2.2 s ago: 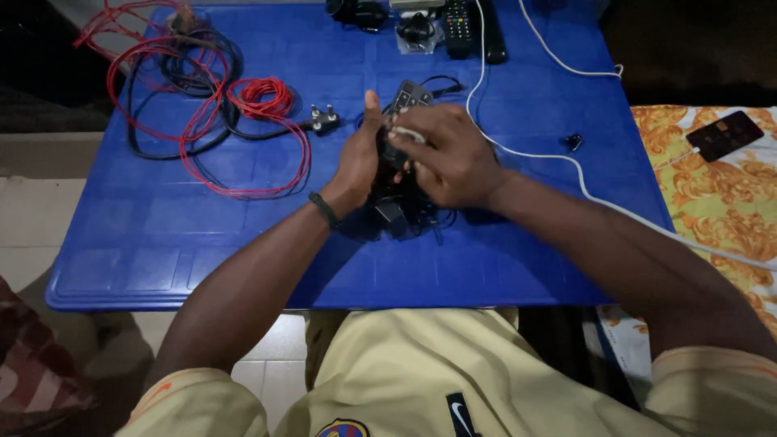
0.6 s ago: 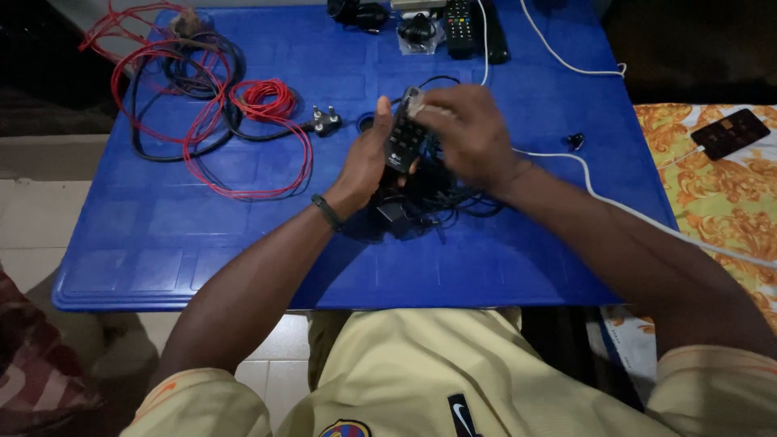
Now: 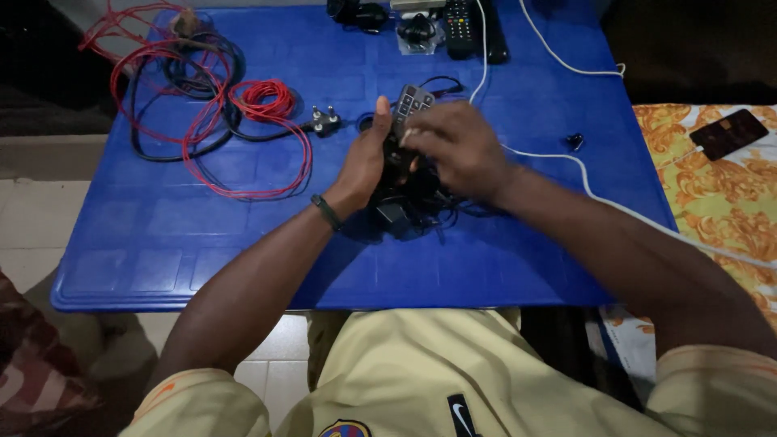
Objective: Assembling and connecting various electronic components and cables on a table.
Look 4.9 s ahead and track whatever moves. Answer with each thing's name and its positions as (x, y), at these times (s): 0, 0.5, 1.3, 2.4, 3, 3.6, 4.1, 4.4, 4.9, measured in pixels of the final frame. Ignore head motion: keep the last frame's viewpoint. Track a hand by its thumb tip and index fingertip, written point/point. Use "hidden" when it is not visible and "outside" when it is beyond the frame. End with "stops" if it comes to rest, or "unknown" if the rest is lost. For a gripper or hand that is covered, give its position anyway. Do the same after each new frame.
black remote control: (406, 119) (404, 118) (402, 121) (403, 125) (399, 125) (401, 126) (376, 106) (384, 115) (389, 116)
small patterned cloth: (406, 131) (417, 113) (409, 130) (419, 110) (400, 145) (414, 127) (433, 132) (431, 147) (432, 144)
left hand: (378, 103)/(416, 146) (395, 110)/(409, 107) (397, 110)/(413, 114) (399, 110)/(420, 115) (388, 110)/(414, 126) (395, 114)/(414, 146) (365, 94)/(398, 99) (380, 100)/(404, 106) (386, 102)/(408, 109)
right hand: (414, 156)/(410, 143) (423, 137)/(426, 115) (427, 146)/(414, 135) (436, 130)/(428, 117) (419, 157)/(408, 147) (427, 139)/(417, 124) (434, 138)/(436, 118) (427, 156)/(425, 135) (425, 152)/(421, 124)

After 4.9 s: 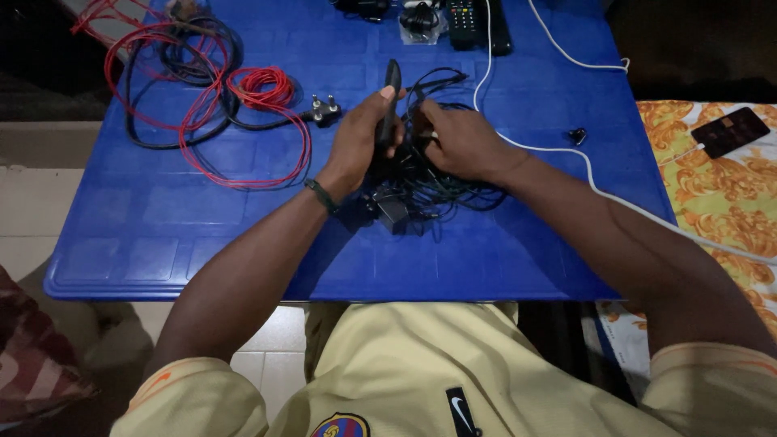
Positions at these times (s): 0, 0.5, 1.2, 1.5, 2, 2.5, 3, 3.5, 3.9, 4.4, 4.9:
black remote control: (390, 104) (403, 100) (400, 95) (405, 63) (446, 14) (448, 4) outside outside (454, 9) stops
left hand: (386, 91)/(408, 99) (420, 118)/(408, 84) (401, 99)/(397, 89) (410, 65)/(404, 51) (448, 9)/outside outside outside outside outside (435, 18)/(439, 10) (446, 3)/outside
right hand: (425, 143)/(422, 114) (430, 131)/(427, 102) (421, 126)/(422, 100) (422, 73)/(425, 47) (463, 11)/outside (461, 1)/outside outside outside (466, 3)/outside (466, 0)/outside (467, 6)/outside

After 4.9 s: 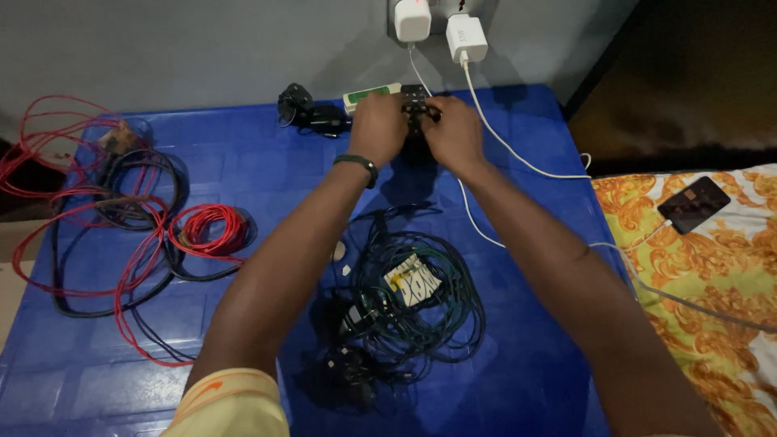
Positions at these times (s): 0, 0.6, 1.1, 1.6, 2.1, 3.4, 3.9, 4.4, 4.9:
small patterned cloth: (412, 280) (412, 280) (412, 280) (411, 263) (416, 264) (433, 268) (415, 281) (416, 287) (400, 282)
left hand: (403, 115)/(400, 110) (400, 118)/(397, 119) (396, 123)/(392, 127) (360, 221)/(373, 202) (347, 248)/(356, 230) (346, 270)/(349, 256) (400, 310)/(386, 274) (401, 295)/(398, 266) (382, 275)/(378, 261)
right hand: (425, 119)/(428, 101) (423, 116)/(429, 105) (414, 143)/(415, 133) (409, 273)/(399, 249) (433, 266)/(411, 239) (414, 275)/(416, 239) (418, 263)/(424, 239) (423, 257)/(414, 248) (414, 273)/(404, 252)

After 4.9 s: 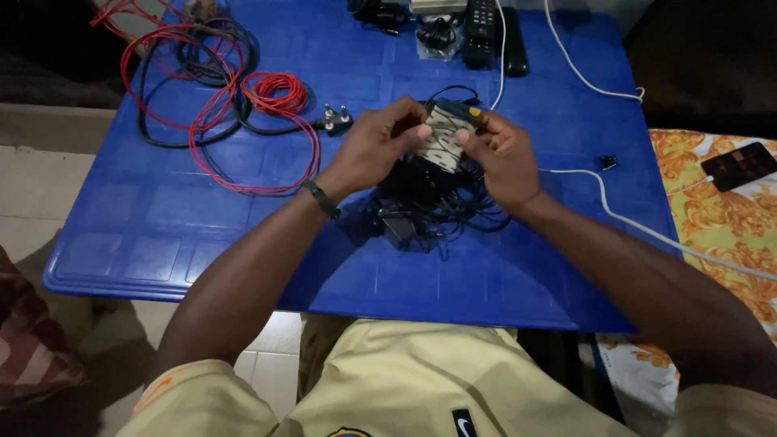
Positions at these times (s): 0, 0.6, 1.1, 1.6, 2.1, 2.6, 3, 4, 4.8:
small patterned cloth: (447, 135) (450, 145) (441, 143) (449, 133) (465, 131) (461, 134) (467, 130) (491, 113) (482, 108)
tangled black cable bundle with adapters: (437, 194) (437, 194) (437, 194) (437, 194) (448, 191) (449, 197) (435, 179) (440, 171) (439, 180)
left hand: (430, 131)/(427, 123) (442, 149)/(436, 93) (431, 135)/(434, 99) (431, 145)/(429, 90) (435, 191)/(440, 173) (432, 198)/(447, 190) (418, 133)/(424, 120) (390, 136)/(391, 124) (424, 142)/(427, 139)
right hand: (461, 134)/(452, 122) (460, 138)/(474, 114) (460, 145)/(460, 131) (456, 138)/(458, 126) (466, 129)/(478, 112) (464, 132)/(471, 119) (473, 130)/(478, 111) (513, 110)/(509, 98) (507, 111)/(511, 89)

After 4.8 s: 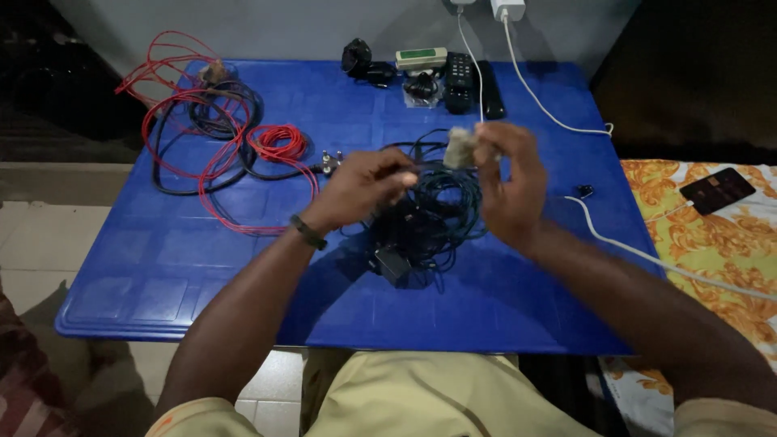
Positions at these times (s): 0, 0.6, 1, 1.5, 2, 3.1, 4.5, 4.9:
small patterned cloth: (461, 148) (432, 168) (422, 171) (424, 181) (442, 174) (443, 171) (455, 172) (450, 178)
tangled black cable bundle with adapters: (430, 214) (421, 228) (420, 232) (419, 231) (421, 221) (421, 217) (424, 214) (422, 226)
left hand: (412, 179)/(415, 177) (428, 187)/(438, 143) (424, 187)/(420, 131) (413, 193)/(436, 153) (406, 186)/(413, 173) (404, 175)/(402, 157) (390, 148)/(388, 141) (429, 183)/(424, 168)
right hand: (481, 150)/(483, 132) (443, 183)/(442, 169) (440, 188)/(431, 177) (427, 196)/(432, 183) (451, 186)/(449, 173) (442, 181)/(440, 164) (450, 181)/(454, 161) (446, 189)/(447, 171)

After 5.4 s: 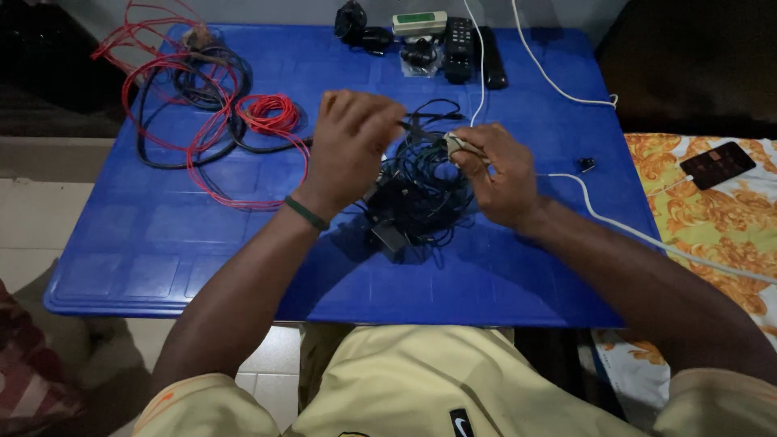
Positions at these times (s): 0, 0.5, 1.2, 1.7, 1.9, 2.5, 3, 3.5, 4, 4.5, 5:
left hand: (404, 130)/(401, 111) (389, 121)/(384, 113) (414, 142)/(408, 130) (367, 102)/(361, 101) (341, 85)/(336, 87) (429, 160)/(417, 101) (437, 153)/(445, 122) (426, 160)/(411, 138) (357, 106)/(351, 108) (433, 157)/(419, 145) (372, 113)/(360, 112)
right hand: (454, 157)/(457, 137) (451, 160)/(453, 136) (448, 166)/(448, 140) (462, 155)/(452, 140) (458, 155)/(449, 139) (472, 149)/(465, 132) (468, 152)/(458, 141) (456, 162)/(453, 146) (456, 159)/(451, 143) stops

